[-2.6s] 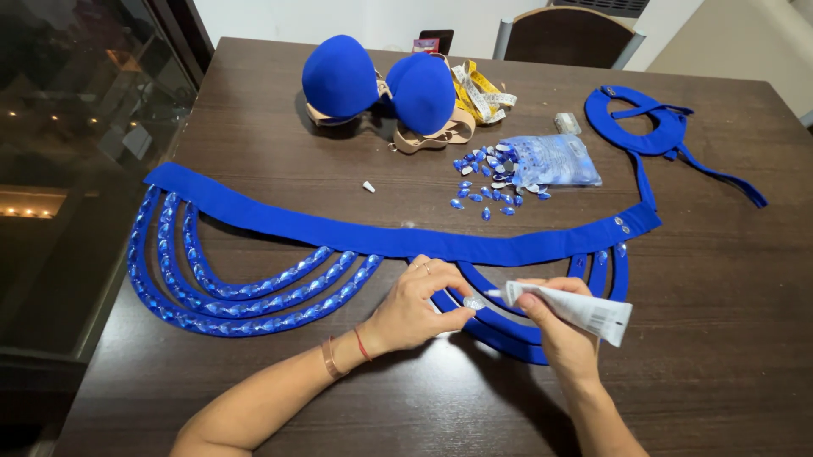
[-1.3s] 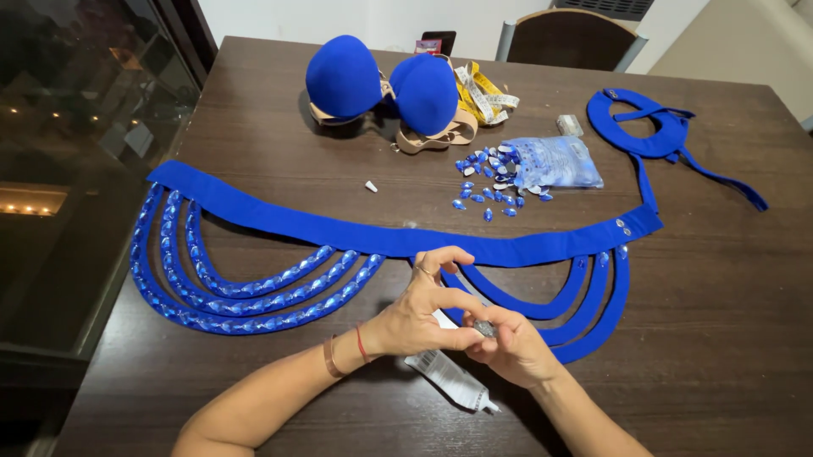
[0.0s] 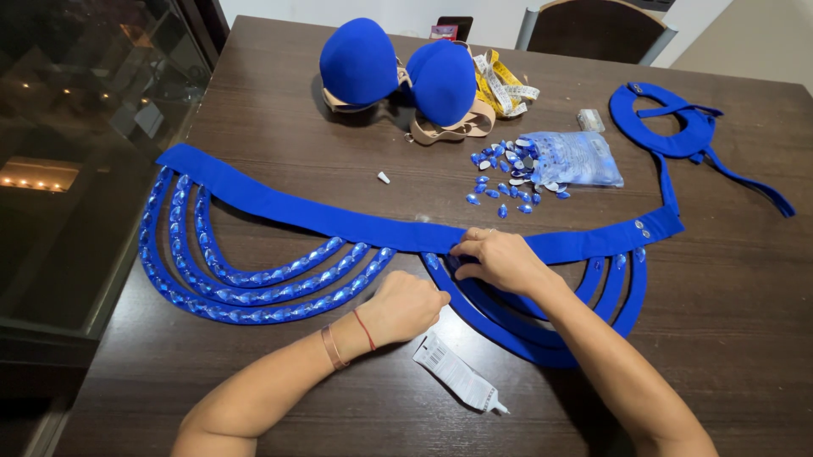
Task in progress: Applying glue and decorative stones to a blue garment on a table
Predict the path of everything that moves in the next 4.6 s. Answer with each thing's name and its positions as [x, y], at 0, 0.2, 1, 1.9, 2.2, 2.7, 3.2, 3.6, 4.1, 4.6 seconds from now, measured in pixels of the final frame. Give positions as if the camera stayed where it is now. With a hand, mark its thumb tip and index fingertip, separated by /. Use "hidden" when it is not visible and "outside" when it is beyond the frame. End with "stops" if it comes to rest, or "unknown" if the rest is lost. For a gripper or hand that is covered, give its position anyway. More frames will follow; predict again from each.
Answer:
blue teardrop rhinestone: [620, 261] [620, 261] [620, 261] [620, 261] [620, 261] [620, 261] [620, 263] [621, 263] [623, 262] [659, 249]
left hand: [435, 310]/[435, 307] [435, 310]/[435, 306] [435, 309]/[435, 305] [451, 293]/[450, 269] [452, 289]/[445, 272] [459, 285]/[446, 275] [442, 245]/[444, 232] [433, 234]/[436, 220] [434, 235]/[436, 220] [472, 264]/[467, 245]
right hand: [456, 277]/[458, 256] [458, 277]/[456, 254] [455, 269]/[455, 261] [581, 273]/[580, 261] [603, 270]/[601, 260] [629, 277]/[629, 254] [619, 273]/[623, 258] [617, 270]/[624, 259] [616, 271]/[630, 261] [662, 262]/[646, 242]

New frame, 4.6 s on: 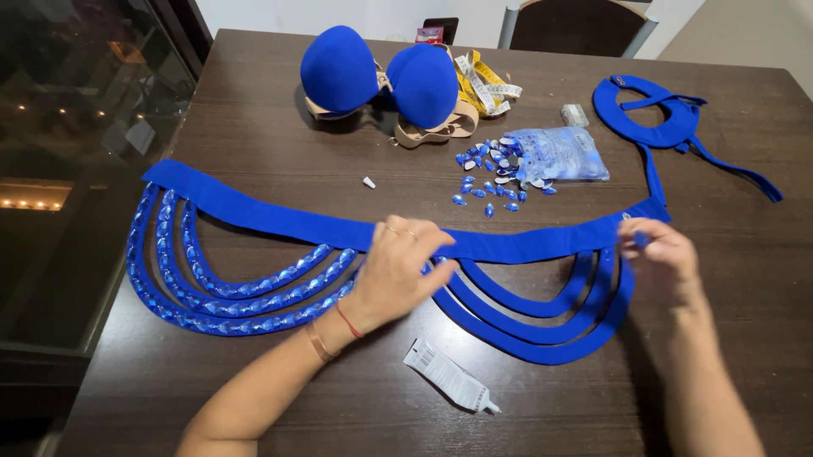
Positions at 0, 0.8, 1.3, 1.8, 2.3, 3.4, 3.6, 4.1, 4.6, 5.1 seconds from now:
glue tube: [448, 376] [448, 376] [444, 367] [561, 288] [541, 330] [546, 340] [563, 304] [450, 374] [429, 388] [429, 388]
blue teardrop rhinestone: [640, 239] [495, 307] [442, 261] [440, 270] [461, 300] [460, 302] [460, 298] [462, 292] [480, 339] [456, 373]
left hand: [454, 263]/[449, 244] [493, 310]/[499, 300] [439, 261]/[433, 257] [440, 272]/[436, 262] [461, 304]/[453, 296] [463, 305]/[453, 298] [458, 300]/[455, 294] [461, 294]/[458, 285] [477, 338]/[484, 328] [486, 351]/[490, 343]
right hand: [646, 251]/[630, 233] [518, 305]/[479, 309] [455, 398]/[452, 342] [525, 297]/[544, 288] [495, 320]/[507, 308] [507, 319]/[512, 312] [520, 296]/[539, 277] [452, 395]/[447, 355] [498, 339]/[470, 331] [503, 356]/[495, 353]

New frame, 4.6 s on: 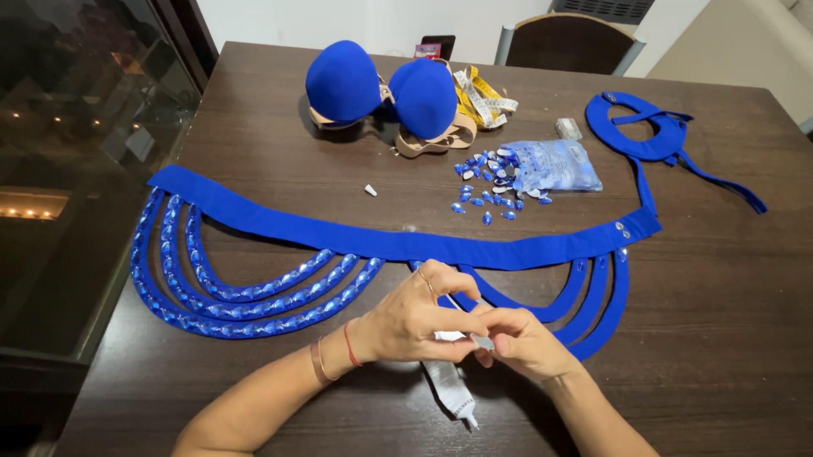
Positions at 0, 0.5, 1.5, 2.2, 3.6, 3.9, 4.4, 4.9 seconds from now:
blue teardrop rhinestone: [481, 341] [458, 374] [413, 436] hidden hidden hidden hidden hidden
left hand: [478, 340]/[485, 330] [487, 353]/[491, 344] [386, 389]/[385, 372] [415, 451]/[413, 441] [426, 445]/[420, 445] [424, 444]/[413, 451] [450, 370]/[439, 373] [466, 344]/[467, 343]
right hand: [498, 342]/[470, 335] [503, 358]/[494, 356] [471, 353]/[466, 329] [480, 354]/[477, 337] [433, 450]/[389, 393] [431, 445]/[391, 389] [451, 366]/[436, 314] [464, 342]/[463, 286]

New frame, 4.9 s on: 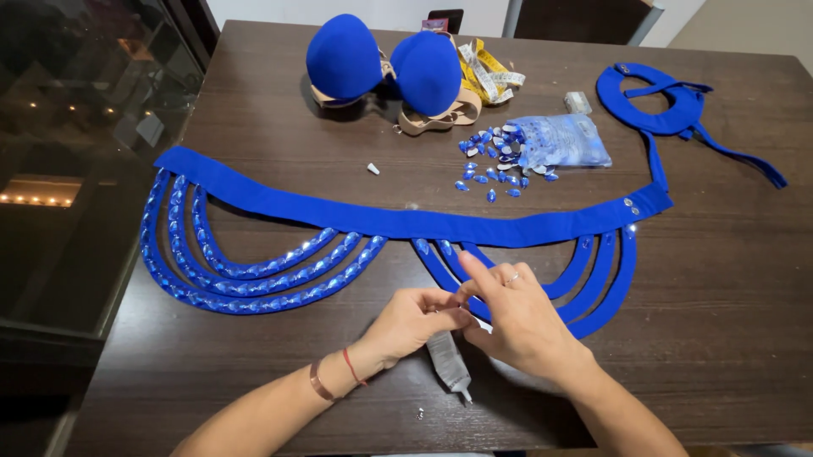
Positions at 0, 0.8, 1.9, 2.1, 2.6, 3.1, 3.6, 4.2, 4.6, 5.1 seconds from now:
glue tube: [447, 359] [435, 347] [539, 315] [536, 322] [540, 324] [471, 342] [449, 351] stops
blue teardrop rhinestone: hidden [429, 275] [452, 302] [454, 302] [452, 302] [437, 271] [454, 304] [481, 304] [476, 311] [466, 272]
left hand: [468, 318]/[469, 318] [428, 291]/[439, 271] [448, 315]/[465, 301] [448, 317]/[465, 301] [447, 316]/[464, 302] [435, 282]/[447, 265] [464, 308]/[470, 297] [469, 312]/[473, 281] [471, 310]/[481, 295] [474, 279]/[470, 261]
right hand: [467, 317]/[463, 260] [442, 385]/[438, 311] [495, 311]/[520, 300] [491, 315]/[515, 309] [497, 318]/[522, 309] [462, 376]/[463, 296] [464, 328]/[463, 282] [488, 313]/[476, 311] [483, 317]/[467, 317] [556, 259]/[531, 242]

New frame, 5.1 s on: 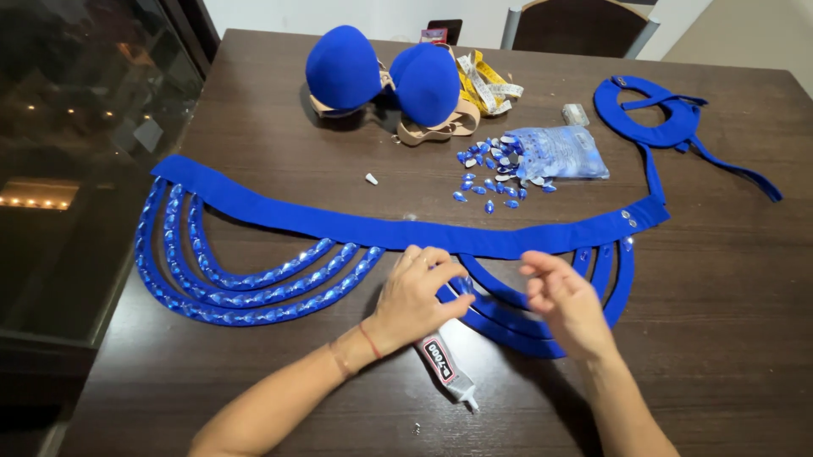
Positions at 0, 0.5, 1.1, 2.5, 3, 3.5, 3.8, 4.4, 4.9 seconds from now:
blue teardrop rhinestone: [462, 284] [470, 264] stops
left hand: [470, 292]/[466, 273] [475, 270]/[462, 258] [477, 272]/[461, 259] [420, 276]/[420, 263] [436, 283]/[446, 264] [439, 285]/[446, 265] [468, 318]/[455, 304] [477, 337]/[461, 310] [478, 341]/[460, 311]
right hand: [553, 272]/[528, 255] [499, 280]/[483, 266] [488, 272]/[478, 262] [487, 266]/[483, 257] [481, 272]/[474, 267] [481, 273]/[470, 263] [496, 266]/[492, 257] [466, 265]/[475, 267] [466, 265]/[475, 269]

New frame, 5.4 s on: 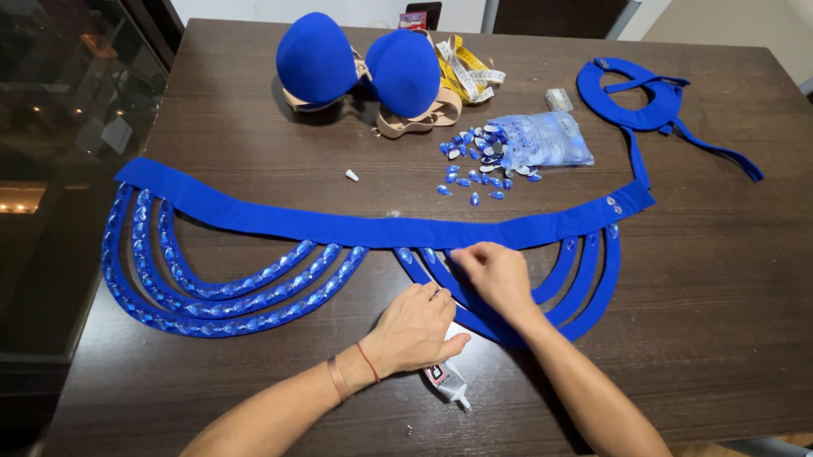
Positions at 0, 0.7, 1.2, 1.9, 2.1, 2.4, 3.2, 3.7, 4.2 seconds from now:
left hand: [468, 337]/[450, 305] [468, 338]/[448, 307] [468, 340]/[445, 313] [470, 341]/[445, 318] [467, 340]/[441, 322] [467, 340]/[440, 320] [467, 338]/[443, 315] stops
right hand: [454, 252]/[461, 259] [453, 259]/[461, 261] [432, 253]/[438, 255] [411, 255]/[417, 254] [403, 255]/[408, 255] [406, 253]/[411, 250] [611, 228]/[616, 229] [605, 222]/[621, 226] [601, 222]/[628, 229]

